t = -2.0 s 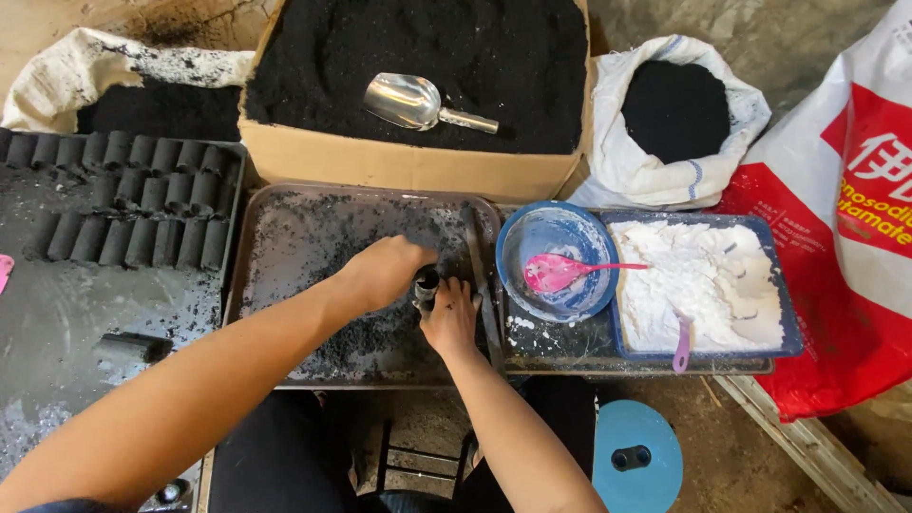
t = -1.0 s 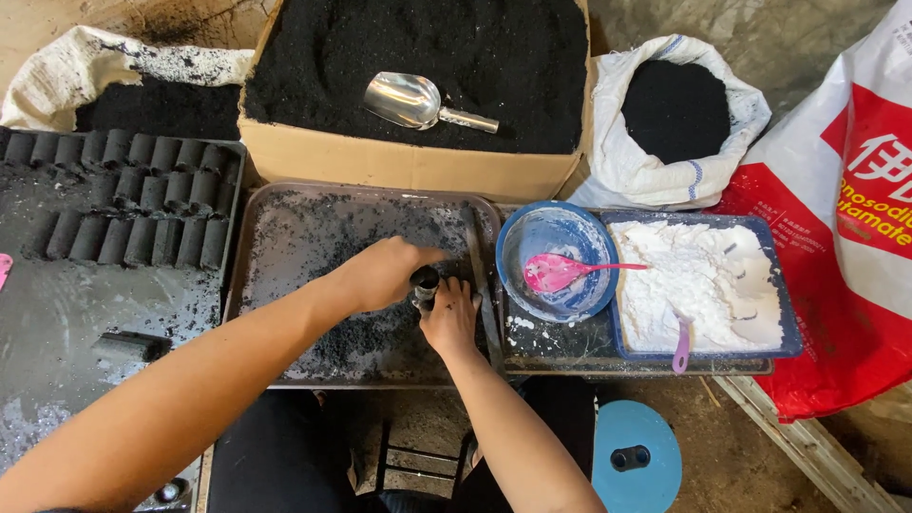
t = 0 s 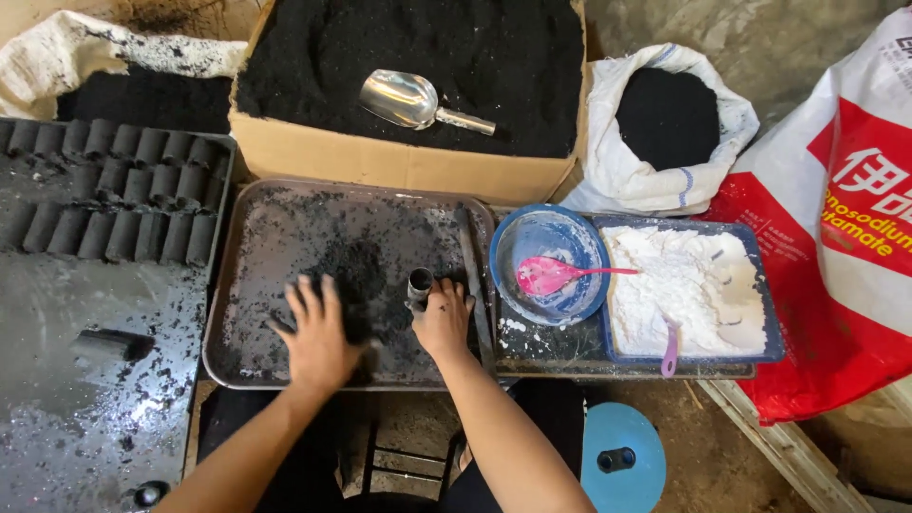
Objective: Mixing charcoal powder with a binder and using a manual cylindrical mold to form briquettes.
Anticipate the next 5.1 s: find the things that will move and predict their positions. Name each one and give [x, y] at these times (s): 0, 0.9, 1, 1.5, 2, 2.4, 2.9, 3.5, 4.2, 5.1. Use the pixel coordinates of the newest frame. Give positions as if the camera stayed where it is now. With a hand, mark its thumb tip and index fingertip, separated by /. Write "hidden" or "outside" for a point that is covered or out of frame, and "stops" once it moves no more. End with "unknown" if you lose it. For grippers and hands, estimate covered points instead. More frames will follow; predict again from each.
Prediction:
damp black charcoal mixture: [352, 274] [334, 277] [333, 273] [341, 288] [379, 264] [414, 255] [416, 261] [415, 258] [343, 261] [344, 264]
left hand: [375, 346]/[331, 277] [375, 323]/[321, 286] [370, 330]/[329, 291] [347, 353]/[361, 324] [378, 281]/[402, 259] [398, 261]/[421, 255] [400, 270]/[433, 258] [404, 267]/[439, 258] [403, 349]/[407, 281] [342, 322]/[361, 298]

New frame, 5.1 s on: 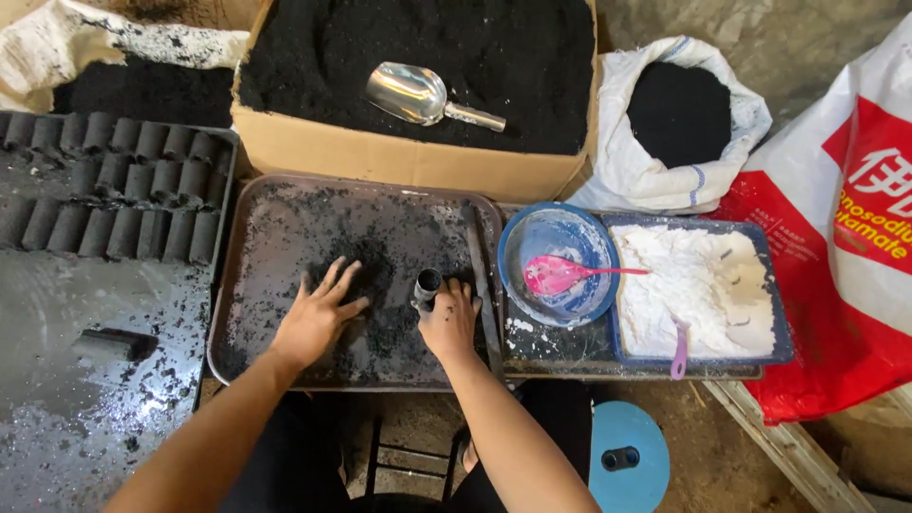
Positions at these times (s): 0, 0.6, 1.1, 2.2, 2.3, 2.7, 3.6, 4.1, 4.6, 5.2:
damp black charcoal mixture: [356, 276] [353, 282] [350, 285] [352, 279] [351, 280] [359, 283] [421, 269] [420, 268] [425, 269] [354, 274]
left hand: [347, 327]/[367, 303] [415, 345]/[355, 302] [379, 362]/[393, 328] [349, 331]/[370, 314] [344, 332]/[370, 315] [352, 295]/[380, 282] [416, 270]/[445, 264] [411, 271]/[447, 259] [420, 286]/[454, 264] [391, 338]/[400, 287]

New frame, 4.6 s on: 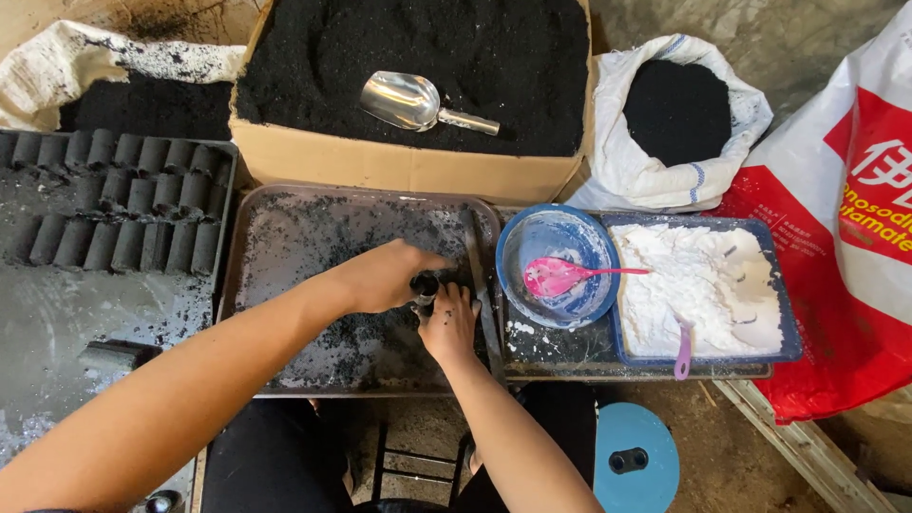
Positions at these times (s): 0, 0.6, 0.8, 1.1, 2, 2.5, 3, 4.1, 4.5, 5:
damp black charcoal mixture: [419, 272] [351, 278] [350, 278] [351, 283] [349, 284] [353, 289] [387, 282] [418, 277] stops
left hand: [413, 289]/[448, 266] [389, 341]/[397, 290] [380, 347]/[398, 309] [356, 348]/[379, 319] [378, 342]/[361, 306] [352, 331]/[368, 313] [386, 288]/[405, 273] [407, 280]/[420, 280] [407, 275]/[420, 275] [402, 285]/[440, 265]

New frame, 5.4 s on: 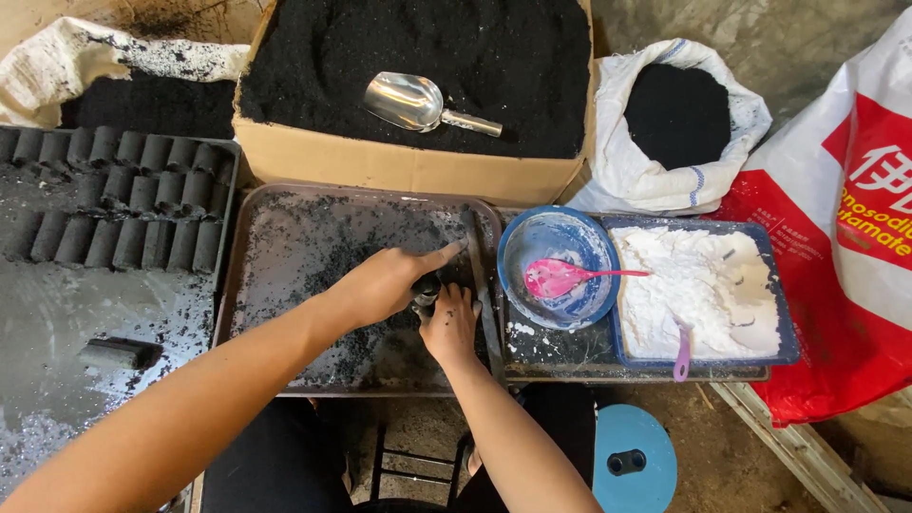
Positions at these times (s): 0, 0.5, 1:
damp black charcoal mixture: [422, 281] [340, 274] [340, 274]
left hand: [407, 281]/[455, 248] [410, 293]/[436, 252] [406, 308]/[412, 249]

